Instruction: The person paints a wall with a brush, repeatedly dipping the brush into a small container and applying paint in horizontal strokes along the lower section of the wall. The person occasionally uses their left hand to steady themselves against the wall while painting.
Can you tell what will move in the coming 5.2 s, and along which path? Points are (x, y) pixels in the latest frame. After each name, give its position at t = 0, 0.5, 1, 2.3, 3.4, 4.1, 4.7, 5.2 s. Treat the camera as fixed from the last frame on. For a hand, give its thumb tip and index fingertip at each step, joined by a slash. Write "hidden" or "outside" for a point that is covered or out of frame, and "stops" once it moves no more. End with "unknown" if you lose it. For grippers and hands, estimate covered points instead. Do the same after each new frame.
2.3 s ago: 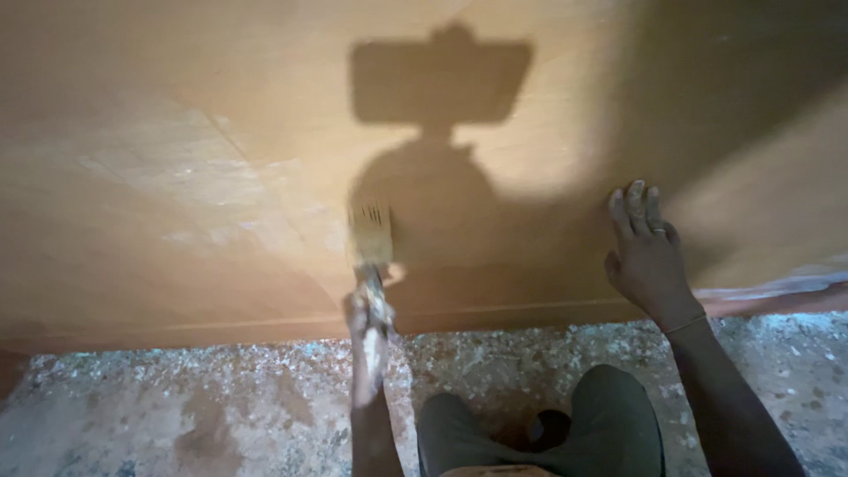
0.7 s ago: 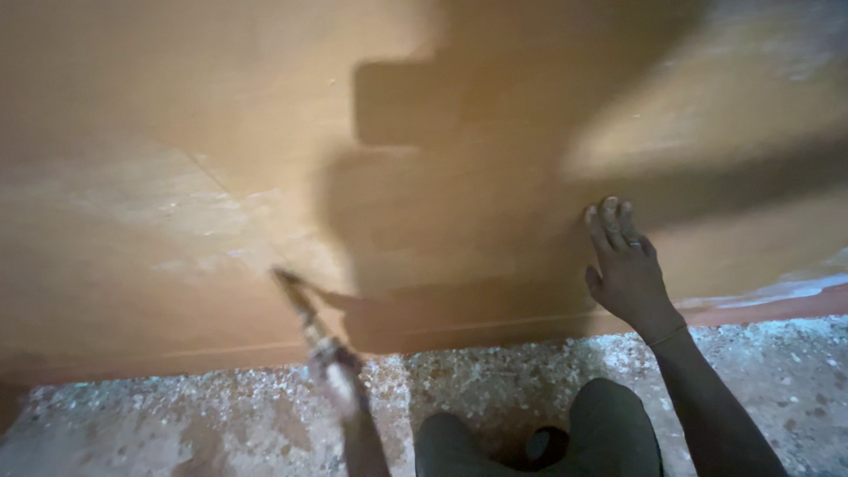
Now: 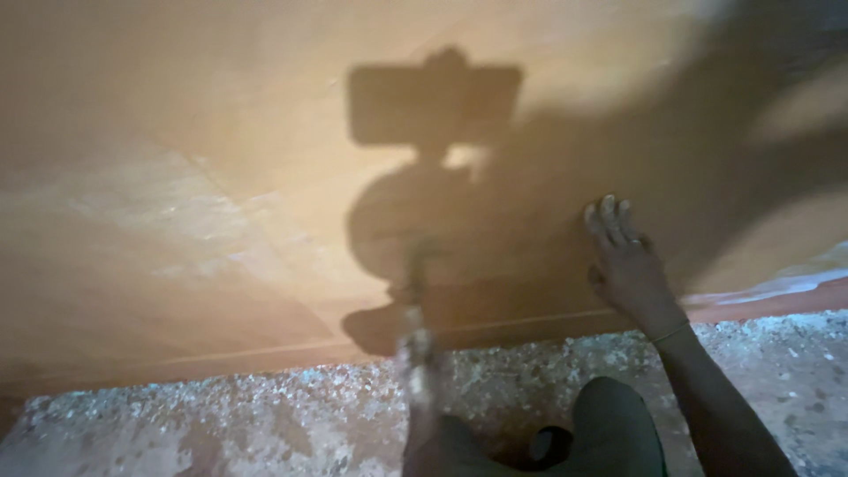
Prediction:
wide flat paintbrush: (415, 307) (393, 279) (496, 271) (503, 302) (650, 281) (592, 299) (510, 306) (651, 297)
left hand: (419, 343)/(423, 321) (406, 317)/(408, 303) (500, 314)/(492, 290) (450, 226)/(425, 200) (448, 211)/(425, 187) (412, 218)/(388, 195) (470, 285)/(444, 265) (476, 295)/(455, 268)
right hand: (594, 269)/(593, 208) (590, 270)/(591, 206) (564, 257)/(573, 211) (516, 330)/(512, 305) (633, 292)/(635, 303) (579, 317)/(584, 315) (521, 342)/(519, 316) (631, 312)/(648, 306)

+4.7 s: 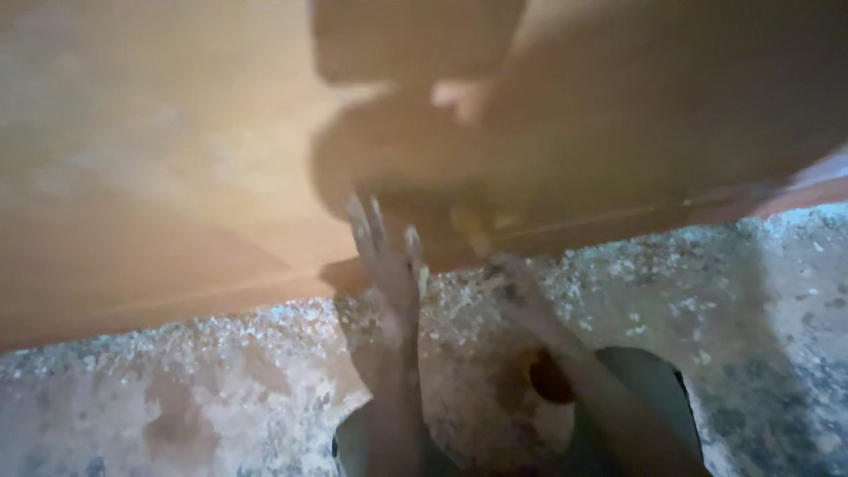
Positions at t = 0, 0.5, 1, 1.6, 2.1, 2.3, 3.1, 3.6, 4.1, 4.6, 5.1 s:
wide flat paintbrush: (482, 246) (682, 229) (478, 249) (472, 258) (565, 197) (472, 230) (492, 235) (595, 217) (485, 270) (649, 239) (546, 230)
left hand: (410, 222)/(366, 191) (429, 235)/(394, 196) (425, 230)/(394, 193) (423, 224)/(393, 191) (418, 225)/(389, 194) (416, 225)/(386, 196) (421, 231)/(386, 199) (419, 230)/(376, 202) (422, 233)/(378, 204) (425, 229)/(382, 199) (421, 230)/(375, 202)
right hand: (497, 294)/(493, 259) (651, 250)/(677, 241) (487, 295)/(480, 266) (486, 302)/(484, 269) (545, 262)/(569, 208) (488, 281)/(484, 242) (506, 281)/(496, 242) (589, 259)/(606, 233) (499, 307)/(503, 275) (628, 255)/(646, 248) (545, 269)/(548, 248)

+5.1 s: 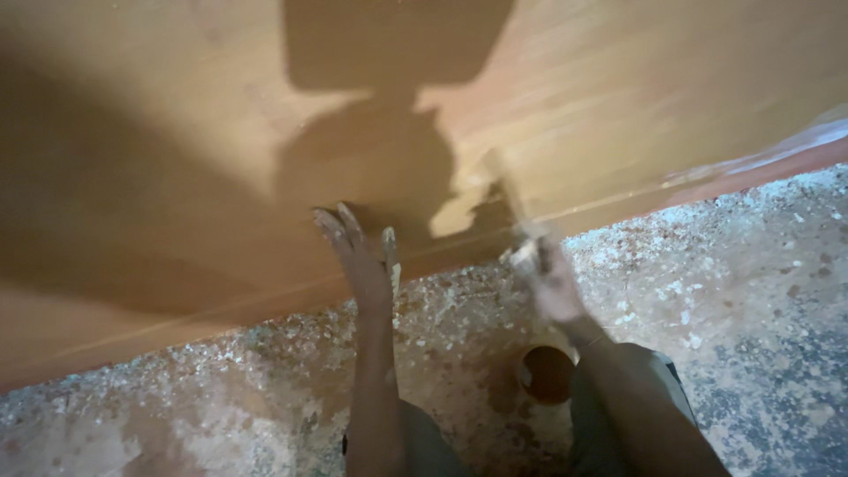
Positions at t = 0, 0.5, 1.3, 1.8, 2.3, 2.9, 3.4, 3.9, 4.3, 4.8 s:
wide flat paintbrush: (514, 212) (637, 173) (566, 173) (498, 216) (452, 254) (438, 280) (450, 206) (426, 241) (425, 213) (423, 260)
left hand: (390, 228)/(337, 205) (391, 228)/(338, 205) (389, 229)/(337, 206) (392, 228)/(344, 204) (397, 231)/(357, 204) (389, 230)/(360, 200) (388, 235)/(357, 199) (378, 236)/(352, 203) (389, 242)/(357, 201) (372, 247)/(345, 211)
right hand: (518, 252)/(519, 231) (626, 195)/(635, 176) (571, 230)/(576, 193) (508, 262)/(509, 239) (474, 291)/(463, 259) (449, 308)/(436, 284) (467, 271)/(462, 221) (451, 271)/(431, 249) (455, 275)/(447, 218) (450, 282)/(436, 261)

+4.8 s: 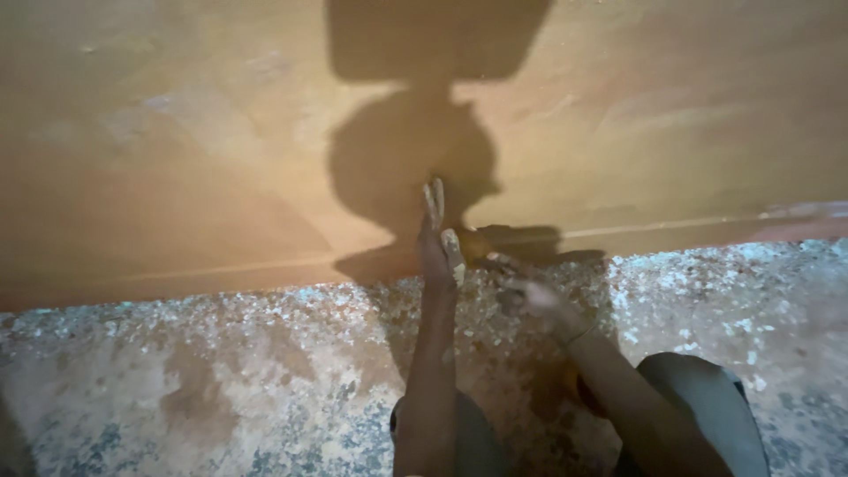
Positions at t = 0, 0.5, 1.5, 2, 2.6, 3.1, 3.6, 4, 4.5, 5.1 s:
wide flat paintbrush: (480, 254) (527, 158) (677, 237) (630, 258) (524, 281) (690, 229) (603, 233) (770, 226) (566, 236) (787, 230)
left hand: (448, 226)/(426, 187) (424, 224)/(402, 194) (493, 219)/(441, 196) (487, 218)/(437, 189) (480, 215)/(430, 191) (478, 219)/(424, 197) (475, 218)/(422, 194) stops
right hand: (504, 281)/(492, 258) (570, 227)/(542, 162) (647, 268)/(692, 245) (622, 281)/(625, 265) (548, 314)/(541, 282) (657, 259)/(683, 236) (600, 279)/(609, 247) (731, 245)/(765, 228) (592, 293)/(585, 255) (763, 249)/(763, 237)

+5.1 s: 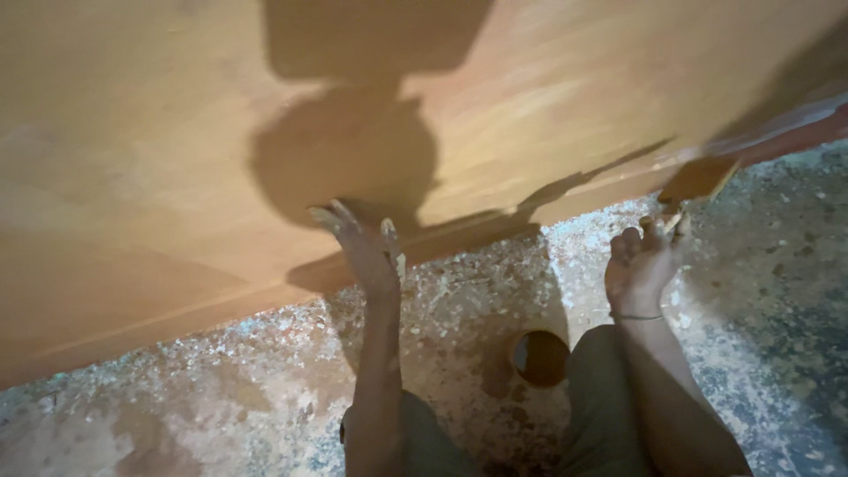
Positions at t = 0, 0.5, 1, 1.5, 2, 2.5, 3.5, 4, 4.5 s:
wide flat paintbrush: (689, 192) (520, 263) (631, 174) (541, 242) (544, 205) (499, 231) (506, 184) (460, 271) (574, 169)
left hand: (387, 216)/(329, 201) (386, 216)/(329, 200) (393, 216)/(336, 196) (397, 217)/(337, 199) (402, 220)/(351, 196) (410, 224)/(361, 197) (401, 219)/(346, 199) (410, 224)/(358, 204) (410, 219)/(356, 201)
right hand: (670, 214)/(669, 201) (539, 296)/(521, 264) (602, 237)/(630, 202) (557, 279)/(551, 245) (553, 281)/(558, 223) (520, 279)/(517, 247) (522, 270)/(534, 216) (478, 305)/(474, 273) (575, 255)/(591, 201)

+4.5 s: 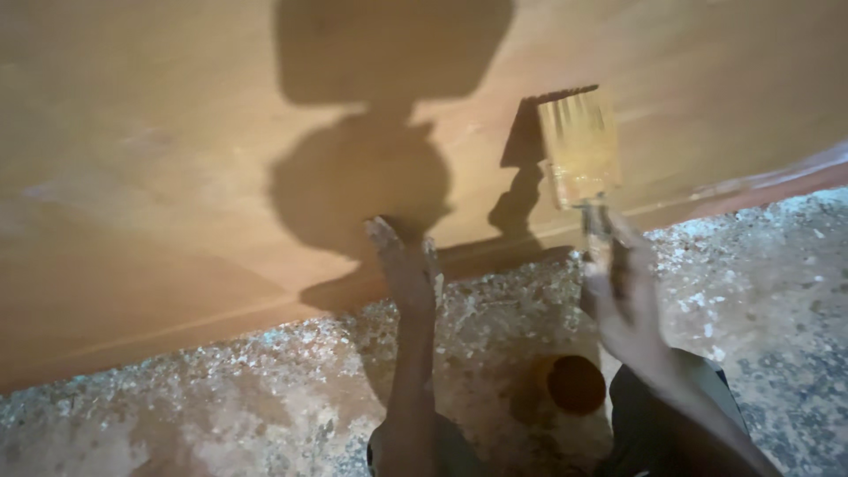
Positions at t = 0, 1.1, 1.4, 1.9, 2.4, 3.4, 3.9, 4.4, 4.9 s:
wide flat paintbrush: (587, 189) (584, 226) (581, 260) (773, 183) (557, 288) (533, 252) (747, 212) (490, 242) (734, 185)
left hand: (427, 240)/(376, 223) (412, 237)/(356, 224) (405, 234)/(347, 225) (409, 226)/(348, 220) (408, 230)/(367, 209) (398, 246)/(347, 227) (396, 244)/(344, 231) (411, 248)/(361, 232) (414, 252)/(366, 235)
right hand: (591, 271)/(605, 220) (595, 273)/(603, 247) (603, 294)/(583, 264) (737, 233)/(768, 215) (559, 318)/(551, 284) (540, 306)/(542, 280) (708, 247)/(725, 240) (510, 301)/(515, 263) (711, 242)/(712, 220)

